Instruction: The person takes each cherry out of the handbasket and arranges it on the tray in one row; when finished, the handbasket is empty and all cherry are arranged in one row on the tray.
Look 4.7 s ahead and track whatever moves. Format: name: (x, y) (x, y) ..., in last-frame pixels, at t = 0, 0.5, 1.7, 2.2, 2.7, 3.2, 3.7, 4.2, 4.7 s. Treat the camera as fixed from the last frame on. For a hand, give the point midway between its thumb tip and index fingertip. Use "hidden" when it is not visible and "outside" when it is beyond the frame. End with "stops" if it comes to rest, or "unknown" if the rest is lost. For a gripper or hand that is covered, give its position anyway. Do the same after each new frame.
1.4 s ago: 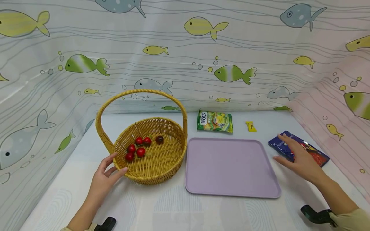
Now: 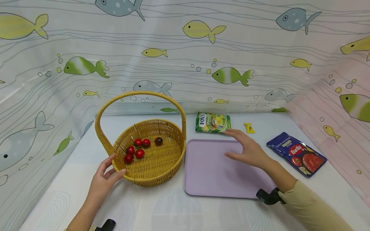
red cherry: (146, 143) (146, 143) (146, 143) (146, 143) (146, 143) (146, 143) (146, 143) (147, 150) (148, 151)
right hand: (221, 144) (205, 143) (174, 142) (154, 141) (139, 138) (134, 139) (141, 143) (142, 149) (144, 154)

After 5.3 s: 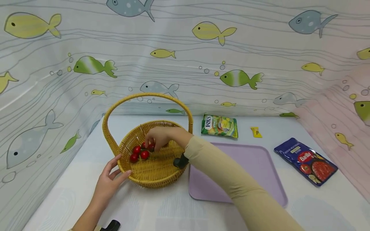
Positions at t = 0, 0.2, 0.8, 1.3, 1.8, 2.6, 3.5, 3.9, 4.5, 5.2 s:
red cherry: (151, 148) (152, 149) (167, 152) (184, 152) (203, 156) (211, 160) (208, 164) stops
right hand: (147, 153) (147, 154) (161, 156) (178, 156) (197, 159) (205, 163) (203, 167) (203, 165) (195, 155) (177, 149)

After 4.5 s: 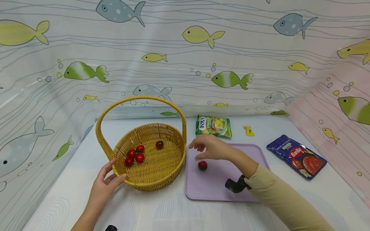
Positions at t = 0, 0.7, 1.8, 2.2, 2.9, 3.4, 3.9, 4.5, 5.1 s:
dark cherry: (160, 145) (160, 145) (160, 145) (160, 145) (158, 150) (157, 154) (152, 151) (161, 154) (184, 155)
right hand: (189, 156) (172, 151) (144, 140) (152, 145) (154, 153) (153, 156) (149, 155) (156, 157) (179, 159)

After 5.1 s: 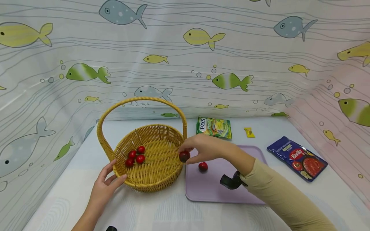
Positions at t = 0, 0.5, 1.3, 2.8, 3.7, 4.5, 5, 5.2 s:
dark cherry: (184, 156) (206, 158) (215, 164) stops
right hand: (179, 160) (201, 163) (211, 168) (210, 160) (177, 158) (146, 155) (136, 151) (136, 155)

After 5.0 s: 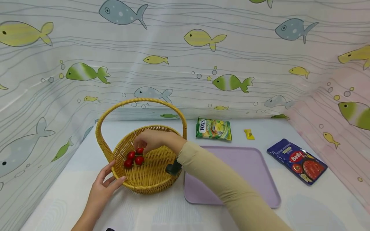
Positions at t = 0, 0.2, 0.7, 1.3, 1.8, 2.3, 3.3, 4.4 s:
red cherry: (139, 160) (139, 160) (140, 161) (150, 162) (152, 163) (145, 159) (179, 160) (222, 162)
right hand: (135, 153) (135, 156) (137, 160) (146, 164) (150, 164) (142, 163) (175, 163) (219, 166)

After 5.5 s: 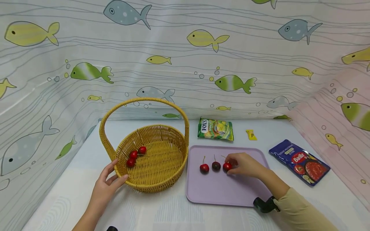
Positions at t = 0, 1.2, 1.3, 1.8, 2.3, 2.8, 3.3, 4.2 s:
right hand: (223, 170) (206, 152) (203, 151) (185, 149) (166, 150) (151, 149) (141, 146) (140, 152)

